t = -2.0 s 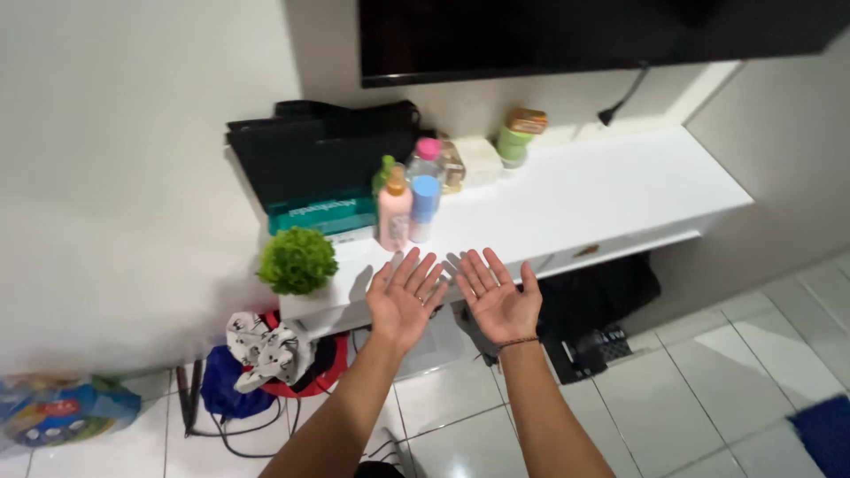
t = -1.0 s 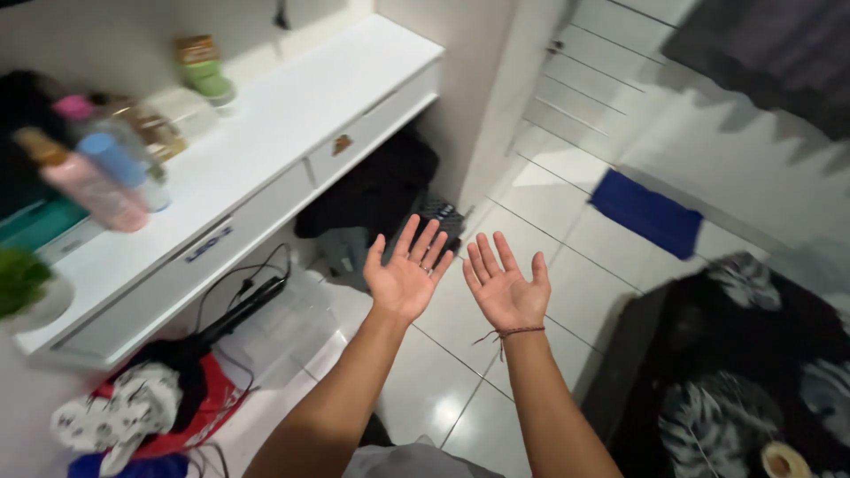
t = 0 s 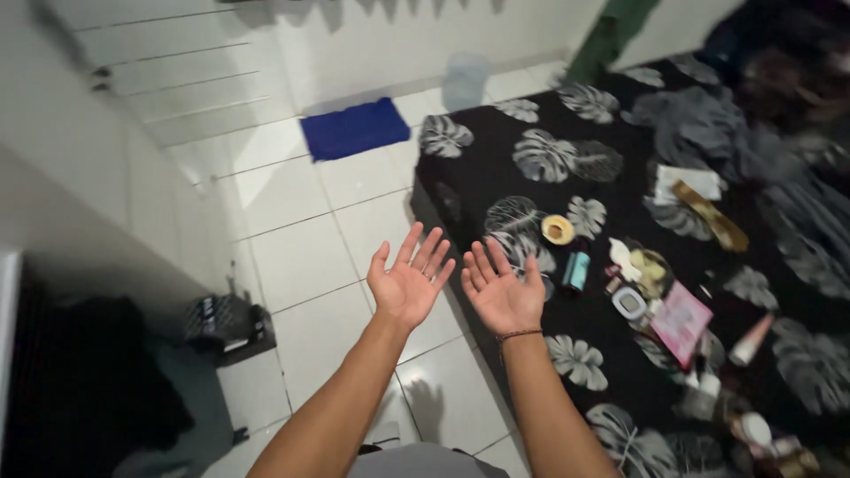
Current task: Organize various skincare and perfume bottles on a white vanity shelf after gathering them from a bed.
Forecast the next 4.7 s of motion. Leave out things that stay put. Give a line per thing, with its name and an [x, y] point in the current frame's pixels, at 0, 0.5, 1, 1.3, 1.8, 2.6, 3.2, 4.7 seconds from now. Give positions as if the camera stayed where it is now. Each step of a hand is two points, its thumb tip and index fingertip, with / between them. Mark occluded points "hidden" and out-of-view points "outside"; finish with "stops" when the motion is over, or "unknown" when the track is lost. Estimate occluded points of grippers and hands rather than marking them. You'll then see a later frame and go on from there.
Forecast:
brown spray bottle with teal label: [576, 270] [576, 270] [576, 270] [576, 270] [551, 242] [596, 259] [689, 286] [726, 297]
pink squeeze tube with white cap: [752, 340] [752, 340] [752, 340] [752, 340] [752, 340] [752, 340] [723, 319] [784, 348]
left hand: [387, 243]/[419, 223] [480, 236]/[511, 235] [579, 244]/[602, 250] [600, 265]/[607, 266] [543, 261]/[530, 241] [592, 282]/[587, 272] [675, 307]/[685, 290] [723, 319]/[729, 309]
right hand: [532, 254]/[491, 241] [604, 293]/[565, 270] [676, 311]/[635, 287] [700, 313]/[659, 290] [683, 299]/[642, 281] [708, 331]/[673, 303] [713, 335]/[705, 330] [785, 357]/[771, 338]

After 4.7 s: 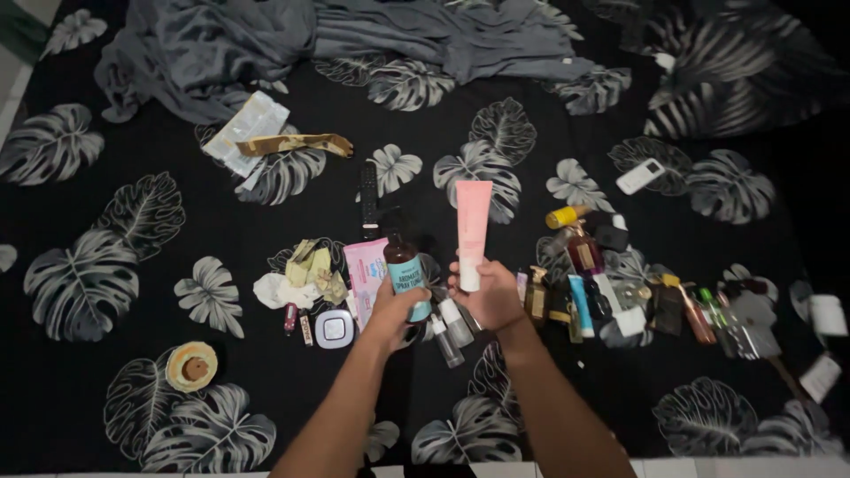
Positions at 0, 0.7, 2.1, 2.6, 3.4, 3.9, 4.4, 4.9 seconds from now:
brown spray bottle with teal label: [405, 275] [569, 372] hidden hidden hidden hidden hidden hidden
pink squeeze tube with white cap: [471, 234] [652, 364] outside hidden hidden hidden hidden hidden
left hand: [426, 293]/[418, 269] [563, 336]/[574, 338] outside unknown
right hand: [482, 265]/[460, 255] [655, 375]/[618, 368] outside outside unknown

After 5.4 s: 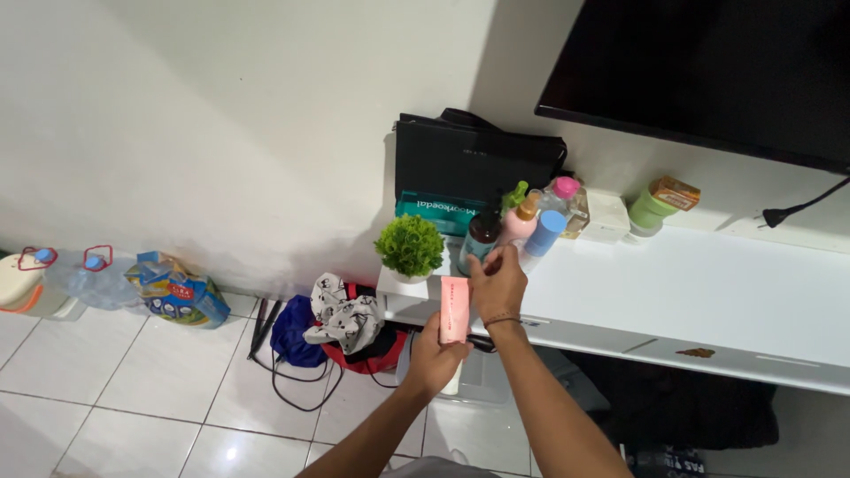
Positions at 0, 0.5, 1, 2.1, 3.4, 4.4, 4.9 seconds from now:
pink squeeze tube with white cap: [454, 327] [460, 320] [470, 302] [447, 219] [441, 222] stops
left hand: [470, 346]/[462, 325] [468, 328]/[468, 314] [475, 301]/[471, 289] [451, 200]/[440, 204] [436, 210]/[425, 182] [449, 328]/[483, 310] [519, 441]/[566, 427]
right hand: [470, 259]/[491, 261] [479, 267]/[475, 268] [488, 260]/[484, 253] [496, 257]/[490, 252] [519, 249]/[494, 246] [624, 383]/[569, 349] outside

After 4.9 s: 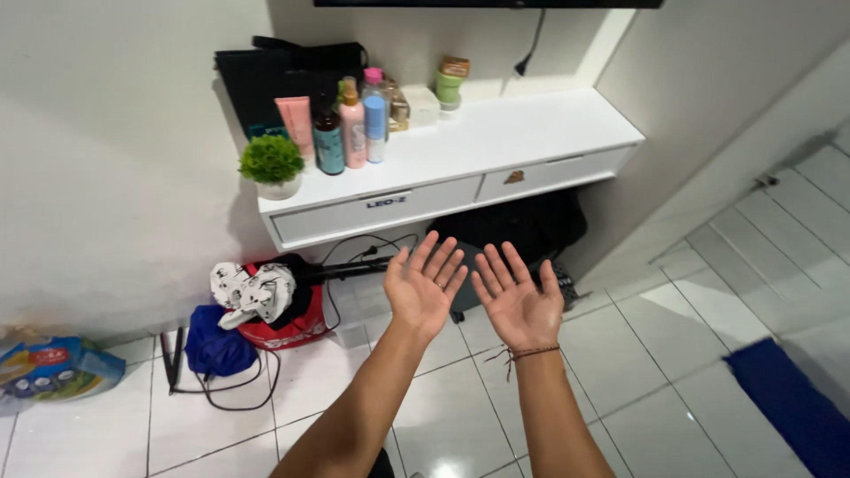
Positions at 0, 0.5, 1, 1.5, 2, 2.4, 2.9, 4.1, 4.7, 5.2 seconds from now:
left hand: [405, 249]/[435, 234] [471, 272]/[511, 261] [535, 304]/[580, 309] [592, 390]/[640, 415] outside outside outside outside outside outside
right hand: [548, 260]/[505, 243] [627, 327]/[581, 295] [698, 431]/[654, 375] outside outside outside outside outside outside outside

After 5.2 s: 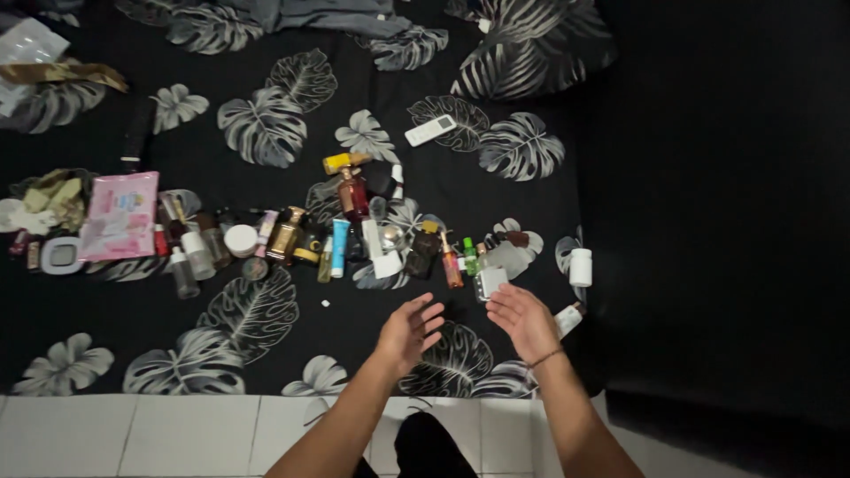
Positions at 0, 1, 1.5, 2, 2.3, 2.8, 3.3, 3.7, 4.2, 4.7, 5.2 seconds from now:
frosted perfume bottle with black cap: [507, 258] [487, 245] [502, 235] [434, 274] [415, 297] [406, 315] [401, 316] [393, 323] [372, 328] [314, 343] [214, 351]
square silver perfume bottle: [491, 281] [491, 281] [491, 281] [491, 281] [473, 266] [471, 271] [465, 276] [442, 281] [390, 294] [326, 306] [233, 317]
left hand: [418, 302]/[431, 296] [426, 287]/[430, 281] [434, 277]/[442, 271] [441, 272]/[439, 269] [426, 287]/[415, 273] [411, 297]/[409, 292] [396, 305]/[407, 290] [398, 304]/[403, 301] [377, 310]/[373, 298] [321, 322]/[324, 312] [226, 333]/[239, 323]
right hand: [515, 291]/[501, 288] [486, 259]/[499, 237] [502, 246]/[513, 241] [452, 291]/[456, 275] [458, 275]/[483, 256] [464, 282]/[483, 266] [482, 265]/[466, 264] [453, 264]/[435, 264] [387, 288]/[393, 265] [350, 272]/[337, 278] [301, 264]/[304, 258]

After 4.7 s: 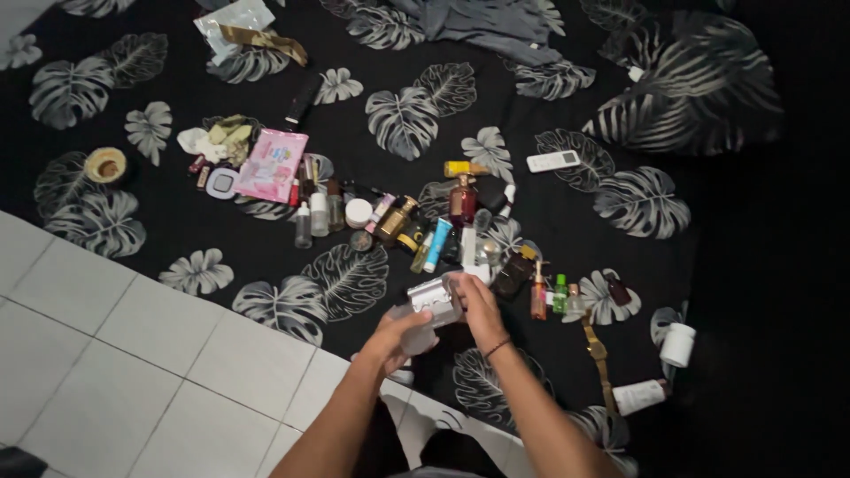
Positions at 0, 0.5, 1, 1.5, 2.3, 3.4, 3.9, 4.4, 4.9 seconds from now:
frosted perfume bottle with black cap: [414, 332] [321, 298] [300, 288] [299, 282] [306, 287] [309, 284] [308, 273] stops
square silver perfume bottle: [434, 300] [348, 276] [325, 267] [325, 263] [330, 269] [337, 276] [328, 273] [340, 270] [340, 270]
left hand: [427, 314]/[427, 304] [341, 289]/[349, 283] [317, 281]/[327, 277] [318, 275]/[328, 273] [323, 281]/[332, 277] [311, 268]/[278, 269] [336, 227]/[290, 213] [341, 229]/[298, 213] [338, 213]/[293, 201]
right hand: [466, 277]/[450, 277] [411, 247]/[414, 243] [396, 247]/[427, 229] [402, 249]/[437, 242] [369, 240]/[419, 232] [342, 276]/[340, 265] [331, 279]/[330, 265] [357, 275]/[357, 262] [373, 270]/[373, 257]

